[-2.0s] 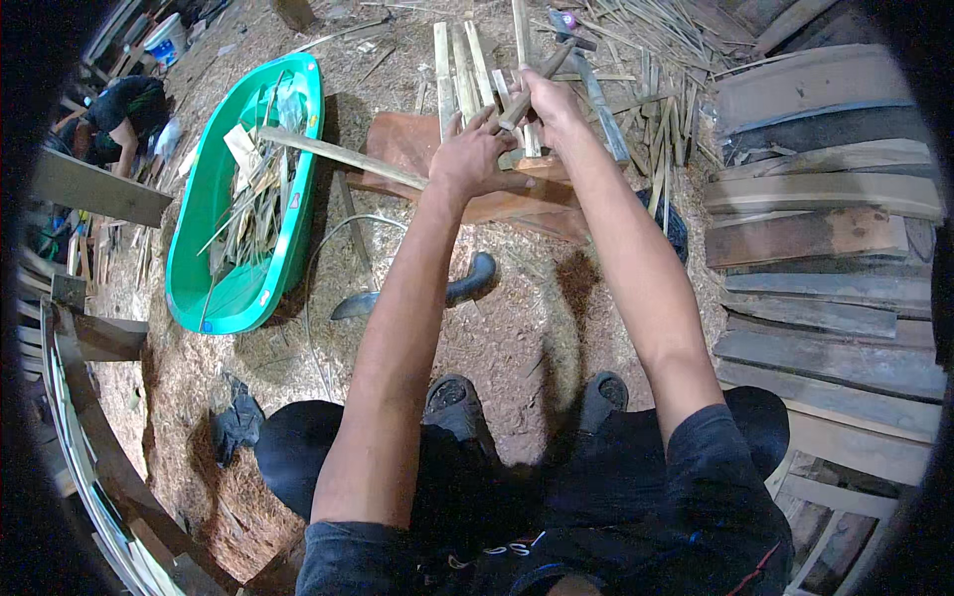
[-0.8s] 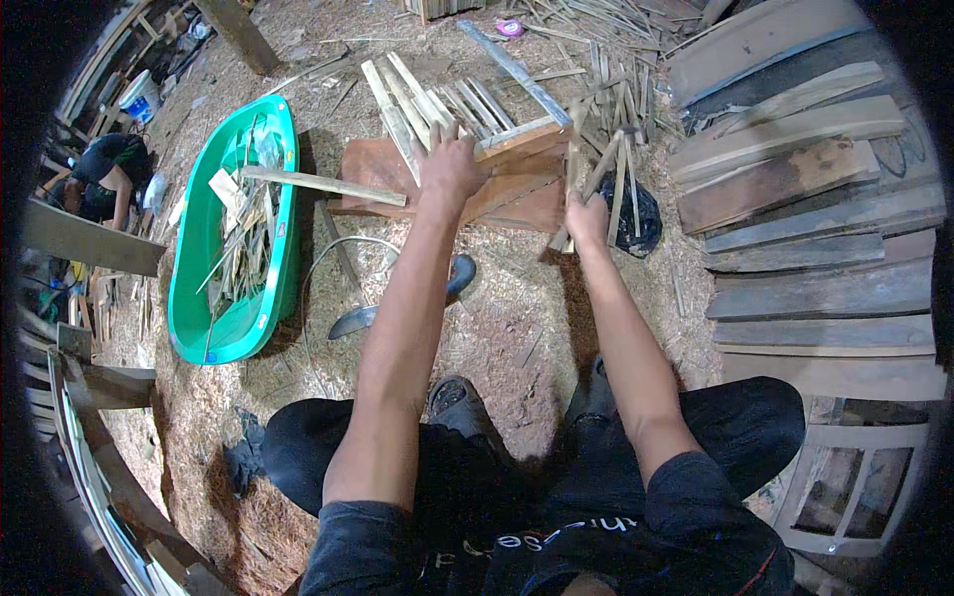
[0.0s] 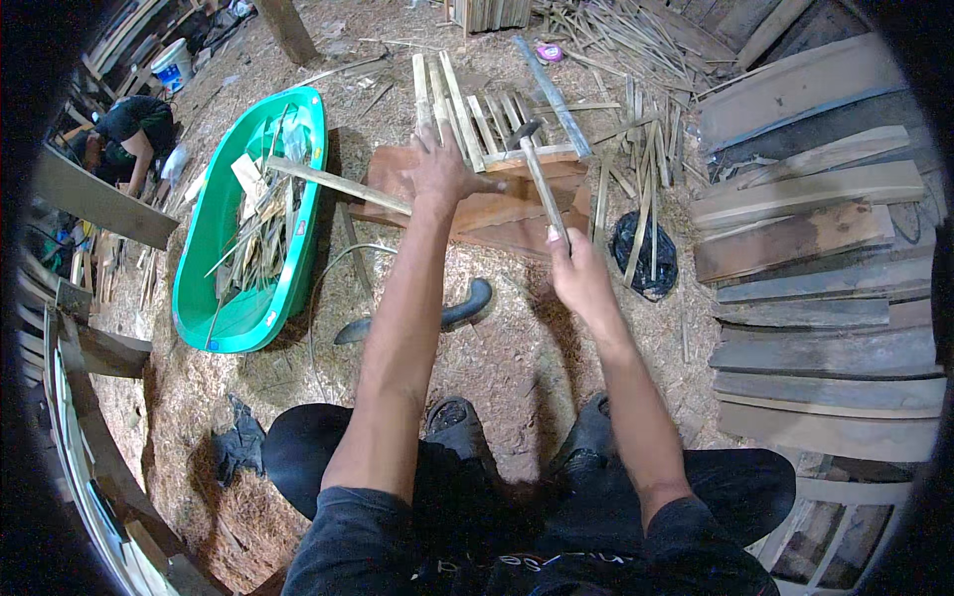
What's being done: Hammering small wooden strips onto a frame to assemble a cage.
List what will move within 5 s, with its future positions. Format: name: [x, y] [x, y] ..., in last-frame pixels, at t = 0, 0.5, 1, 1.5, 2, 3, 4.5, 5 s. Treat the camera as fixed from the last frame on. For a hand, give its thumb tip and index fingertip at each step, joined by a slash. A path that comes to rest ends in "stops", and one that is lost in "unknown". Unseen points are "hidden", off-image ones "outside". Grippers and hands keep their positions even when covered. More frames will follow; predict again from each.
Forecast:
hammer with wooden handle: [543, 186] [591, 139] [644, 118] [553, 157] [559, 149] [559, 118] [547, 197] [561, 153]
right hand: [553, 232]/[555, 243] [593, 199]/[584, 216] [623, 183]/[607, 208] [581, 201]/[582, 225] [582, 201]/[586, 224] [563, 195]/[568, 198] [573, 219]/[563, 240] [578, 202]/[581, 225]

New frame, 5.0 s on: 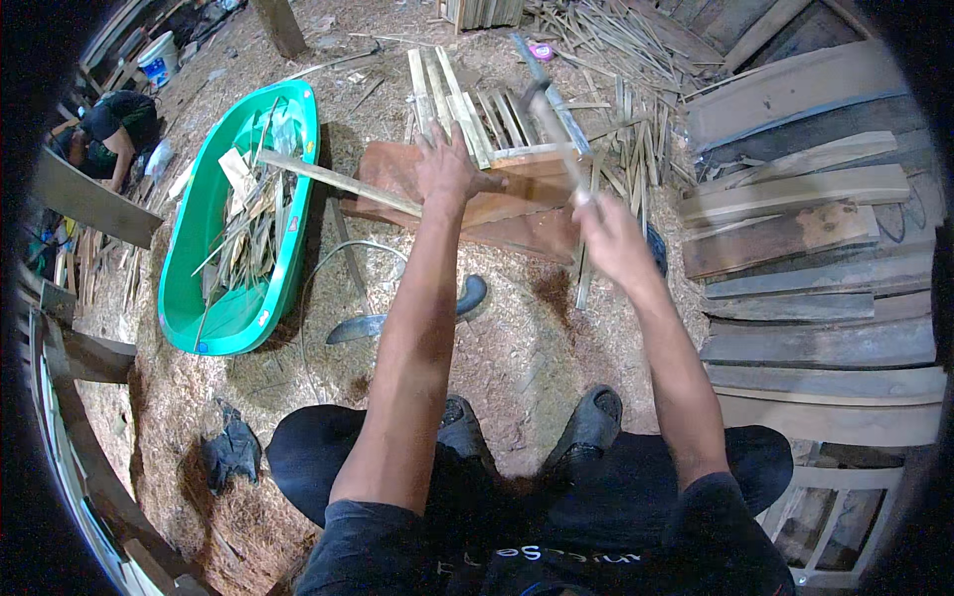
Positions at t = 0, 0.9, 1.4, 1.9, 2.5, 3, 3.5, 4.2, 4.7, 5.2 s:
hammer with wooden handle: [563, 149] [555, 182] [643, 138] [534, 174] [560, 179] [505, 187] [583, 155] [504, 200] [554, 167] [563, 145]
left hand: [496, 185]/[450, 121] [502, 184]/[454, 119] [505, 179]/[463, 116] [499, 181]/[454, 120] [501, 182]/[448, 119] [482, 184]/[447, 125] [477, 169]/[447, 123] [483, 179]/[447, 126] [509, 190]/[451, 125] [502, 198]/[453, 134]
right hand: [580, 197]/[581, 220] [567, 218]/[574, 243] [630, 178]/[610, 213] [564, 214]/[574, 231] [577, 226]/[581, 241] [548, 235]/[556, 238] [586, 215]/[588, 222] [546, 261]/[553, 250] [573, 232]/[559, 237] [601, 165]/[623, 194]

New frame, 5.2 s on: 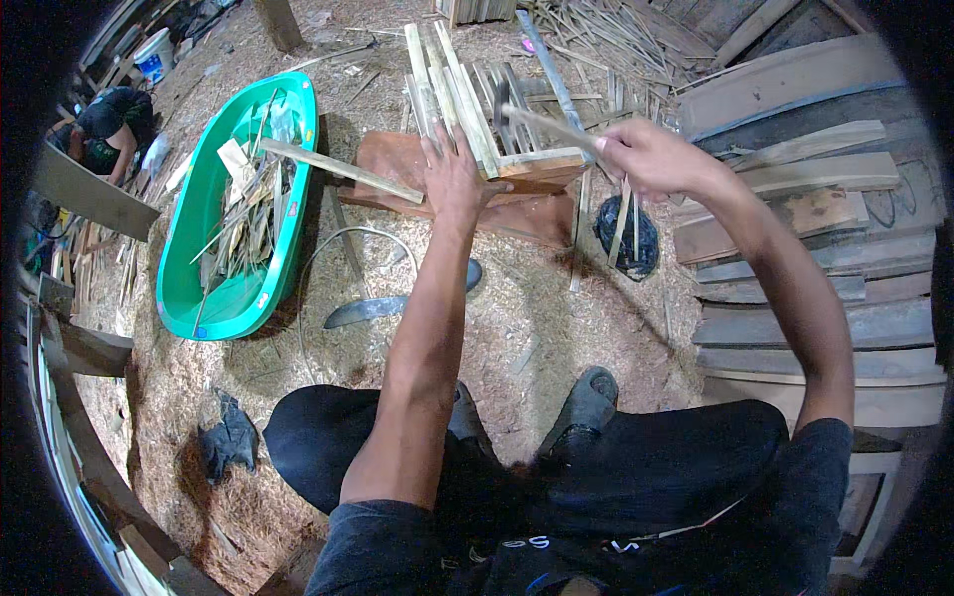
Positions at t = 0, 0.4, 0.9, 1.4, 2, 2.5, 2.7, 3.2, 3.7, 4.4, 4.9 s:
hammer with wooden handle: [559, 131] [567, 139] [572, 127] [566, 115] [564, 141] [568, 149] [560, 165] [599, 119] [570, 144] [561, 179] [595, 94]
left hand: [499, 186]/[453, 123] [506, 190]/[459, 125] [508, 188]/[462, 126] [504, 182]/[459, 120] [483, 163]/[446, 113] [501, 176]/[455, 113] [498, 176]/[450, 114] [503, 177]/[456, 113] [497, 173]/[453, 111] [502, 180]/[454, 119] [500, 180]/[456, 117]
right hand: [594, 150]/[616, 177] [606, 133]/[632, 162] [602, 134]/[622, 156] [601, 136]/[615, 152] [590, 198]/[598, 199] [596, 198]/[604, 208] [598, 184]/[604, 198] [614, 176]/[612, 186] [598, 189]/[604, 201] [592, 208]/[605, 222] [631, 144]/[633, 159]

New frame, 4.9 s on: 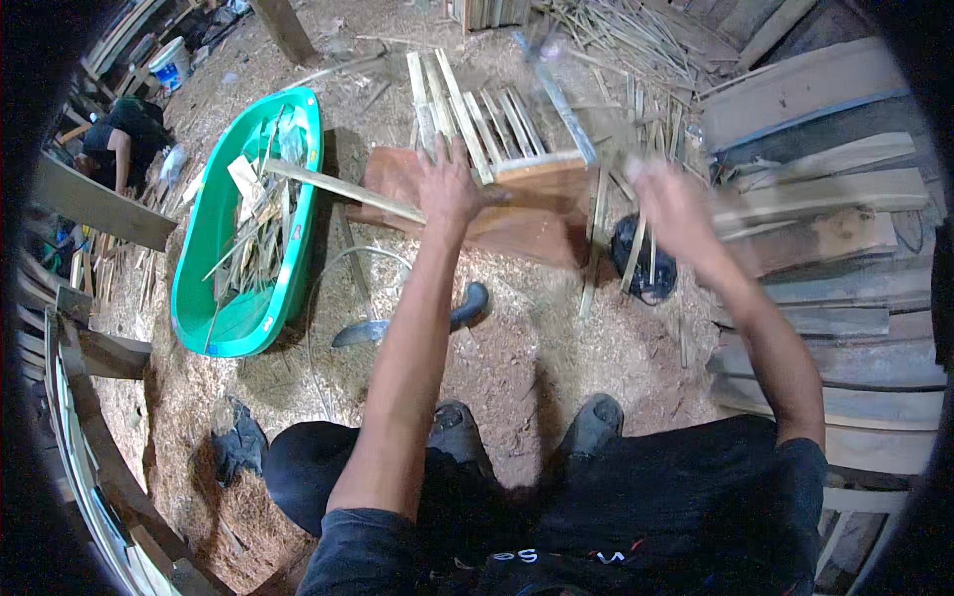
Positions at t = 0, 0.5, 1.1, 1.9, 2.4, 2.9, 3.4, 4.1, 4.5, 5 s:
hammer with wooden handle: [593, 112] [661, 76] [586, 168] [629, 168] [634, 256] [628, 232] [636, 236] [662, 236] [680, 176] [535, 115]
thin pale wooden strip: [595, 241] [595, 241] [595, 241] [595, 241] [595, 241] [595, 241] [595, 241] [640, 236] [661, 174] [489, 83]
left hand: [501, 202]/[453, 136] [503, 199]/[451, 135] [506, 197]/[456, 137] [502, 189]/[461, 128] [586, 304]/[583, 281] [610, 284]/[618, 271] [617, 290]/[623, 269] [593, 288]/[594, 279] [620, 216]/[625, 193] [507, 118]/[507, 109]
right hand: [634, 169]/[638, 184] [647, 139]/[642, 155] [607, 221]/[616, 224] [630, 219]/[637, 230] [622, 289]/[623, 298] [632, 267]/[632, 269] [637, 268]/[639, 264] [653, 264]/[654, 270] [664, 209]/[663, 217] [532, 155]/[538, 164]

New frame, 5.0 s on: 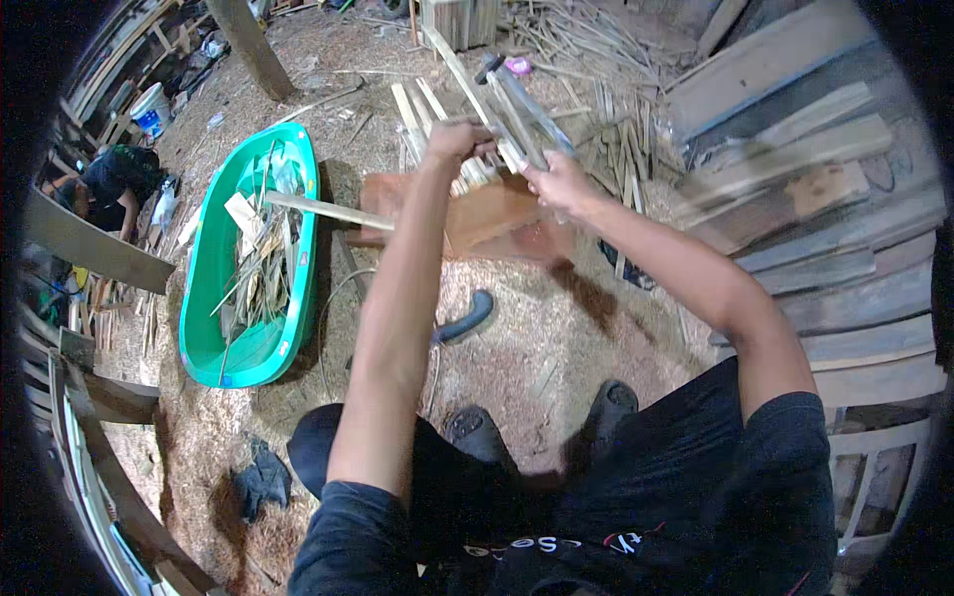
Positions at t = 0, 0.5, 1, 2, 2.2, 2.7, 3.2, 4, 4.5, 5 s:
hammer with wooden handle: [516, 125] [530, 119] [472, 108] [462, 98] [466, 95] [456, 98] [461, 95] [498, 130] [493, 124] [496, 137]
thin pale wooden strip: [474, 98] [480, 129] [464, 131] [470, 140] [475, 138] [469, 139] [466, 128] stops
left hand: [490, 131]/[489, 123] [496, 152]/[480, 133] [476, 161]/[453, 139] [496, 199]/[470, 165] [498, 193]/[473, 159] [492, 197]/[463, 161] [500, 190]/[493, 172] [499, 185]/[493, 173] [498, 187]/[491, 173] [497, 185]/[492, 165]
right hand: [518, 162]/[524, 170] [523, 151]/[525, 158] [467, 130]/[473, 142] [466, 132]/[465, 134] [470, 127]/[471, 129] [462, 130]/[467, 134] [467, 131]/[471, 135] [512, 167]/[518, 160] [513, 166]/[514, 152] [512, 179]/[526, 167]

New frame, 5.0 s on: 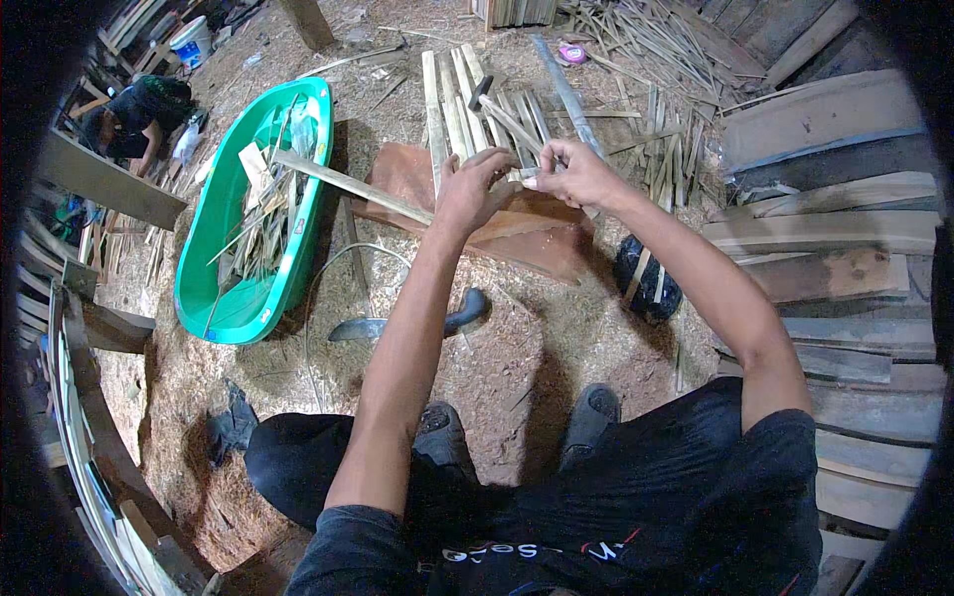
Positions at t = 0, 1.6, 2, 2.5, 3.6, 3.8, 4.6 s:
hammer with wooden handle: [522, 134] [498, 112] [487, 113] [480, 117] [524, 115] [550, 160] [571, 196]
right hand: [530, 185]/[549, 174] [524, 168]/[523, 161] [518, 168]/[517, 161] [514, 171]/[514, 164] [556, 155]/[549, 131] [593, 204]/[584, 183] [619, 238]/[613, 211]

